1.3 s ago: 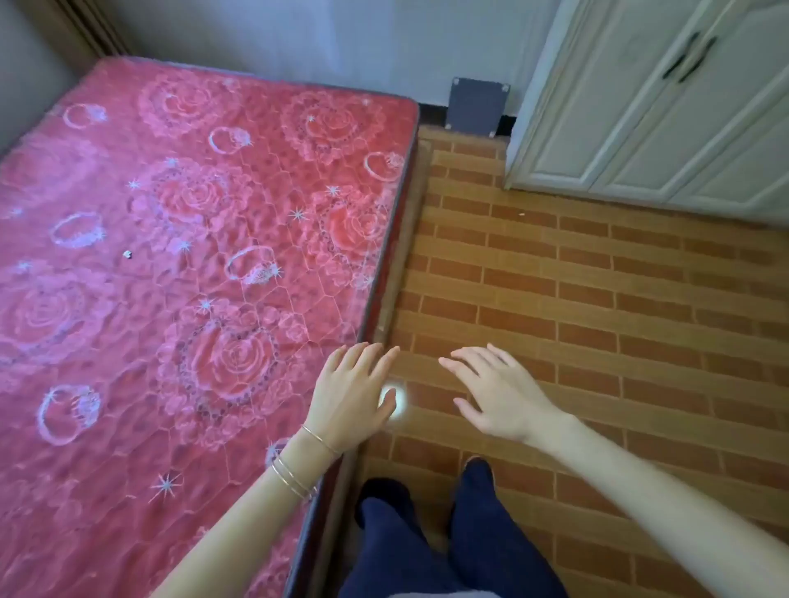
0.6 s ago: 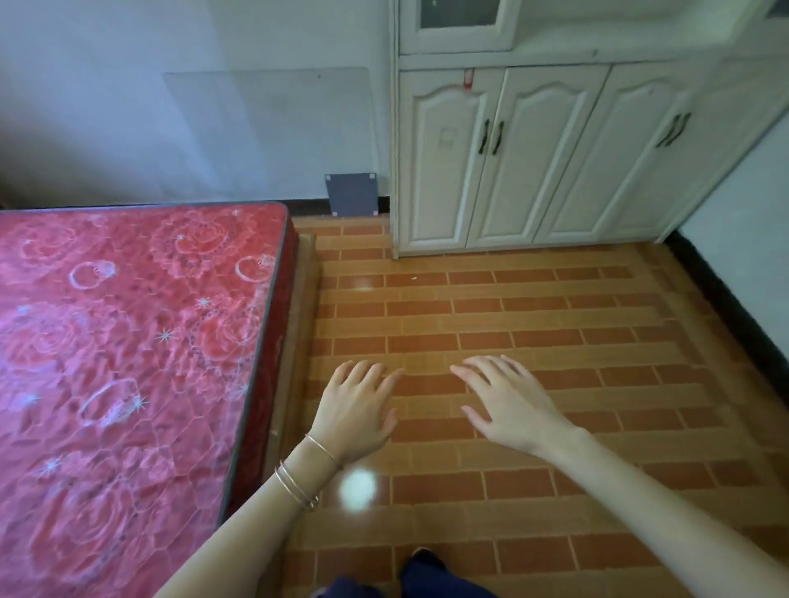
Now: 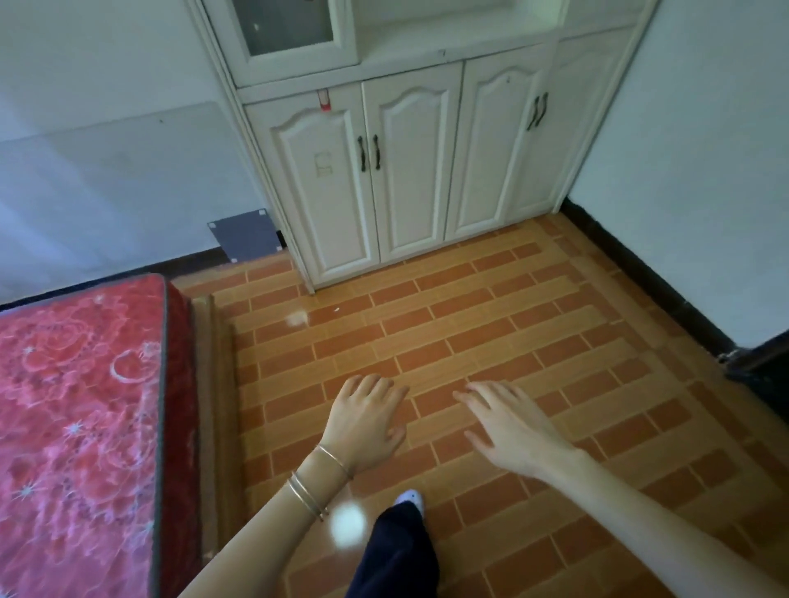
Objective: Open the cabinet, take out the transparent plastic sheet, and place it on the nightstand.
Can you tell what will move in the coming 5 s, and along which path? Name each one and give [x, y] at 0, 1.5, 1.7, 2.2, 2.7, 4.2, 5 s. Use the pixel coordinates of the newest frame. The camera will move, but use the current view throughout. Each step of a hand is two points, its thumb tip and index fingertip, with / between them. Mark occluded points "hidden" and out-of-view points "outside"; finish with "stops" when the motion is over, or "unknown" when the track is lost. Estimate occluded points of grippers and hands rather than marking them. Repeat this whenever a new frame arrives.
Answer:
white glass-paneled cabinet door with stickers: [286, 32] [286, 32] [286, 32] [286, 32] [286, 32] outside outside
left hand: [403, 428]/[400, 397] [443, 138]/[433, 126] [430, 112]/[420, 106] [384, 35]/[377, 25] outside outside outside
right hand: [460, 427]/[452, 385] [483, 134]/[469, 119] [465, 110]/[451, 96] [418, 26]/[406, 9] outside outside outside

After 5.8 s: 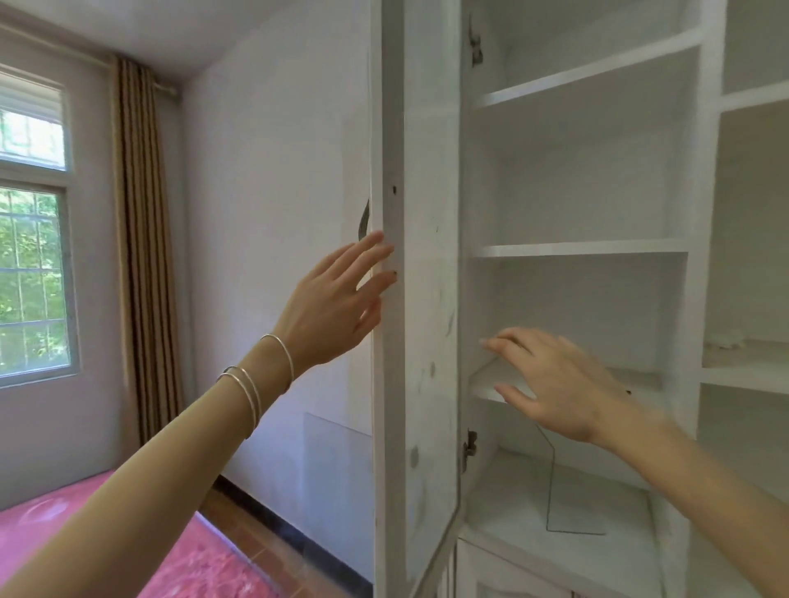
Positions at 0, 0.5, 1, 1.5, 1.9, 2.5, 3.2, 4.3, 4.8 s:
white glass-paneled cabinet door with stickers: [423, 290] [413, 293] [377, 394] [377, 394] [377, 394] [377, 394] [377, 394] [377, 394] hidden
transparent bent plastic sheet: [565, 487] [565, 487] [565, 487] [565, 487] [565, 487] [560, 479] [551, 505] outside hidden
left hand: [380, 291]/[387, 276] [347, 318]/[360, 300] [468, 458]/[476, 445] [547, 514]/[560, 493] [557, 516]/[550, 497] [555, 465]/[537, 456] [524, 466]/[525, 466] outside unknown
right hand: [488, 378]/[476, 334] [472, 398]/[458, 358] [591, 472]/[572, 432] [648, 514]/[623, 475] [623, 520]/[602, 487] [609, 504]/[591, 477] [594, 495]/[578, 466] outside unknown

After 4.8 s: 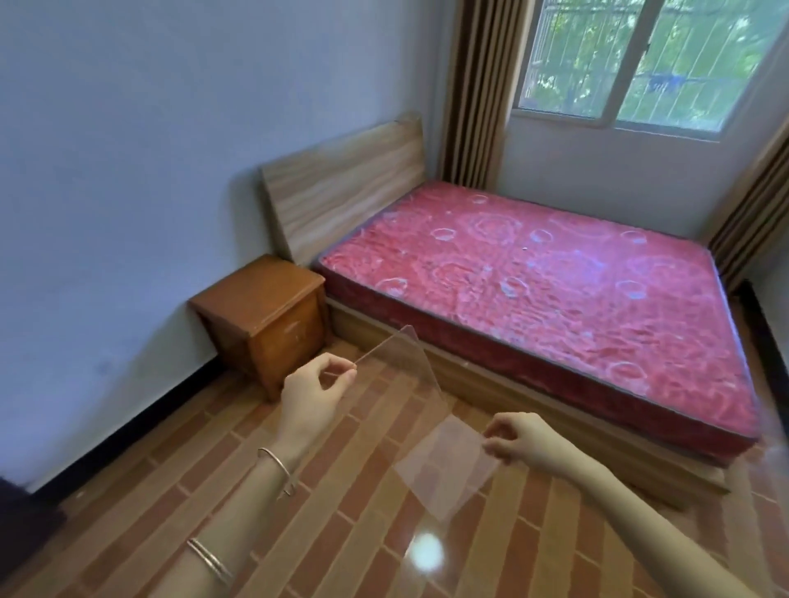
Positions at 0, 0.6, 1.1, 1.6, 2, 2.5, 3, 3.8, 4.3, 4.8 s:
transparent bent plastic sheet: [419, 425] [299, 378] [279, 294] [255, 266] [236, 252] [214, 247] [208, 273] [203, 280] [198, 280] [203, 288]
left hand: [354, 370]/[356, 372] [220, 358]/[216, 356] [223, 270]/[222, 266] [204, 241]/[201, 238] [191, 227]/[187, 223] [192, 226]/[191, 225] [189, 255]/[189, 252] [176, 261]/[179, 261] [172, 263]/[172, 261] [183, 274]/[194, 269]
right hand: [484, 445]/[488, 445] [351, 369]/[352, 369] [319, 286]/[320, 286] [286, 256]/[287, 257] [266, 242]/[266, 243] [263, 229]/[259, 233] [251, 238]/[242, 233] [220, 235]/[218, 225] stops

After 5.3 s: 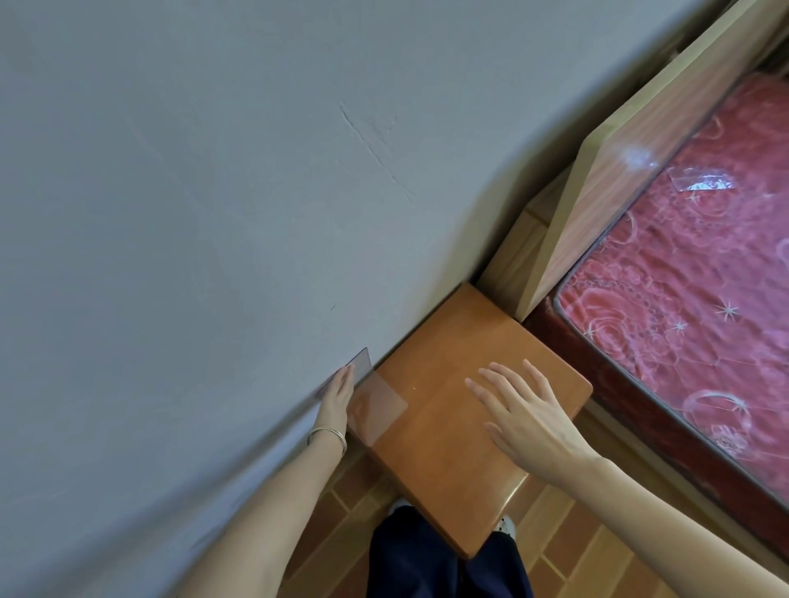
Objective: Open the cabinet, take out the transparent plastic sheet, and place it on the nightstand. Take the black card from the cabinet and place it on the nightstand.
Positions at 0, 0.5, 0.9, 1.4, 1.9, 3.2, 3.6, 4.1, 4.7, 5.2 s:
transparent bent plastic sheet: [369, 397] [357, 385] stops
left hand: [338, 414]/[351, 379] [449, 406]/[455, 378] outside/[712, 564] outside unknown
right hand: [488, 435]/[473, 384] [582, 457]/[582, 398] outside unknown

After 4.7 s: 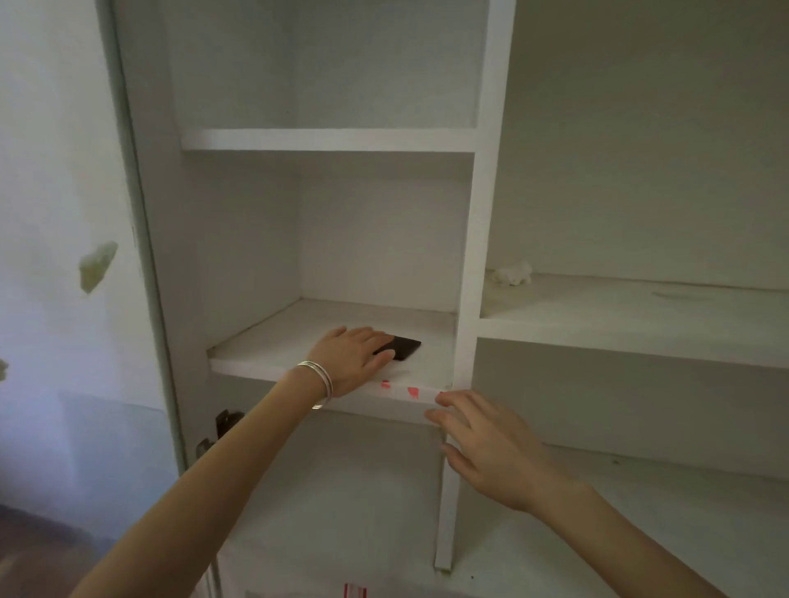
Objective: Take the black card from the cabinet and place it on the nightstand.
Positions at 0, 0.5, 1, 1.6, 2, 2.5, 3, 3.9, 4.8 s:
black card with gold lettering: [393, 346] [390, 346] [369, 369] [325, 499] outside outside hidden hidden hidden
left hand: [392, 350]/[391, 336] [393, 355]/[389, 338] [350, 402]/[364, 372] [304, 505]/[320, 499] outside unknown
right hand: [447, 450]/[434, 422] [445, 443]/[431, 424] [438, 450]/[423, 432] [364, 534]/[353, 501] outside outside unknown

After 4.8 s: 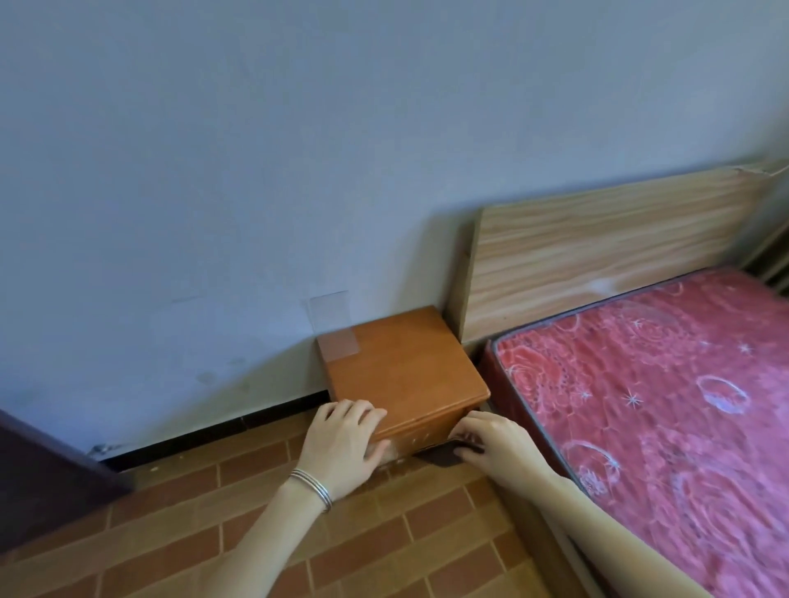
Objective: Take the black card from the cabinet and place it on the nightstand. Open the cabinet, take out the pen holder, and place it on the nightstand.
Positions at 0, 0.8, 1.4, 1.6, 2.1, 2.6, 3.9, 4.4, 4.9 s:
black card with gold lettering: [446, 453] [388, 324] [371, 343] [367, 336] [362, 328] hidden hidden hidden hidden
left hand: [387, 441]/[381, 422] [366, 337]/[363, 327] [356, 354]/[355, 346] [355, 356]/[354, 348] [354, 347]/[352, 338] [404, 297]/[409, 285] unknown
right hand: [456, 448]/[450, 435] [391, 317]/[387, 317] [377, 364]/[371, 352] [372, 348]/[366, 341] [368, 340]/[363, 330] [431, 301]/[429, 278] unknown

